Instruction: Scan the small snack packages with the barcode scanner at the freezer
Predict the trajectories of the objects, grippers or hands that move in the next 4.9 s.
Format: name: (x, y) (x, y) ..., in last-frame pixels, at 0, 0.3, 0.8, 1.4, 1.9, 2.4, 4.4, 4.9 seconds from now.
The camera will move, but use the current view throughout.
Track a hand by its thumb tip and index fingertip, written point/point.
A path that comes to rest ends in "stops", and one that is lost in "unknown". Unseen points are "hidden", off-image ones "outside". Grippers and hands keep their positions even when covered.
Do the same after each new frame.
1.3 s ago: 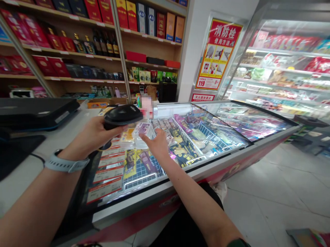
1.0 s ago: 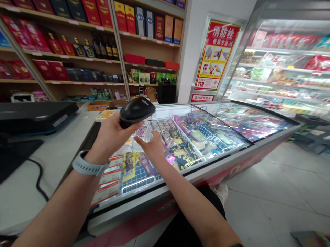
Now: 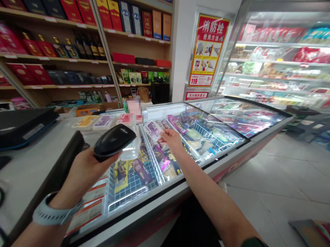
black barcode scanner: (114, 142) (126, 150) (127, 151) (127, 150) (128, 150) (128, 150) (108, 142) (81, 144)
purple-label snack pack: (154, 130) (162, 128) (160, 130) (158, 132) (159, 131) (159, 131) hidden (175, 128)
left hand: (122, 155)/(115, 152) (127, 163)/(121, 158) (127, 163)/(121, 160) (128, 161)/(122, 159) (130, 161)/(123, 158) (128, 161)/(124, 159) (109, 153)/(102, 154) (84, 155)/(77, 158)
right hand: (159, 132)/(160, 132) (169, 132)/(168, 130) (168, 133)/(167, 131) stops

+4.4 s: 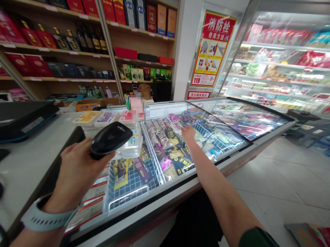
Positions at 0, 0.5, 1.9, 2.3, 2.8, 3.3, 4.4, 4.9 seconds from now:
black barcode scanner: (111, 139) (83, 140) (135, 153) (135, 153) (136, 154) (138, 155) (66, 140) (76, 141)
blue-label snack pack: (133, 141) (133, 141) (159, 137) (160, 136) (159, 136) (160, 136) (177, 126) (178, 126)
left hand: (112, 151)/(104, 151) (86, 152)/(78, 154) (132, 163)/(127, 160) (132, 163)/(128, 160) (132, 164)/(128, 161) (133, 166)/(130, 163) (86, 145)/(77, 143) unknown

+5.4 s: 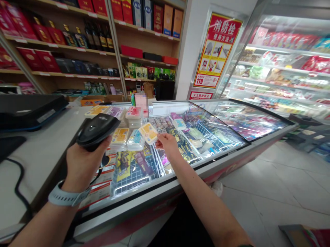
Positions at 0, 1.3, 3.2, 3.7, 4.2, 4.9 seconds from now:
black barcode scanner: (98, 132) (138, 146) (94, 128) (102, 127) (120, 133) (143, 141)
yellow-label snack pack: (149, 132) (160, 133) (180, 123) stops
blue-label snack pack: (136, 138) (136, 138) (136, 138) (137, 137) (138, 137) (168, 131)
left hand: (112, 140)/(104, 141) (136, 155)/(131, 153) (102, 139)/(98, 137) (107, 141)/(101, 137) unknown
right hand: (156, 133)/(158, 138) (168, 137)/(169, 138) (144, 137)/(151, 142) (138, 140)/(144, 146) (140, 140)/(145, 145) (175, 135)/(176, 133)

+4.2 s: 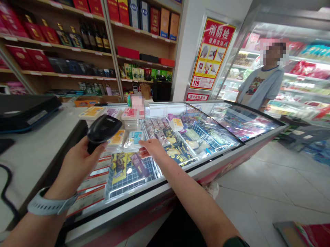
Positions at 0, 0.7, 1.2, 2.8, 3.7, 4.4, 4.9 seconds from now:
black barcode scanner: (116, 135) (139, 142) (142, 144) (137, 143) hidden (87, 126) (87, 126)
blue-label snack pack: (135, 139) (164, 132) (165, 131) (174, 125) (176, 123) stops
right hand: (136, 141)/(142, 146) (172, 136)/(172, 134) (173, 136)/(172, 134) (180, 129)/(180, 130) (182, 124)/(183, 127) (134, 142)/(143, 148) (132, 146)/(140, 151)

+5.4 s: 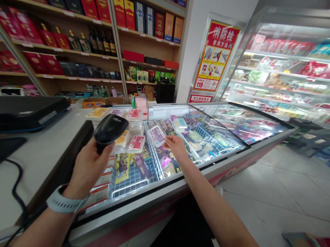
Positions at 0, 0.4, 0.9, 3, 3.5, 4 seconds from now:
black barcode scanner: (122, 137) (141, 145) (143, 146) hidden hidden (118, 133)
purple-label snack pack: (157, 135) (163, 134) (164, 133) (181, 123) stops
red-label snack pack: (137, 143) (137, 143) (137, 143) (137, 143) (136, 142) (159, 134)
right hand: (163, 138)/(164, 139) (172, 139)/(172, 136) (172, 139)/(172, 136) (159, 138)/(161, 142) (138, 146)/(143, 153) (167, 138)/(166, 137)

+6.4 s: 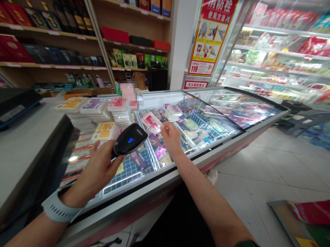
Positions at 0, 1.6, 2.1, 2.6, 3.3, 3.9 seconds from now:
black barcode scanner: (129, 140) hidden (57, 119) (84, 123) (125, 138) (127, 138)
red-label snack pack: (152, 123) (175, 109) stops
red-label snack pack: (122, 137) (122, 137) (127, 136) (141, 134) (152, 123) (151, 125)
right hand: (162, 128)/(161, 125) (130, 136)/(143, 131) (122, 146)/(135, 134) (142, 142)/(151, 133) (156, 135)/(163, 125) (154, 135)/(161, 125)

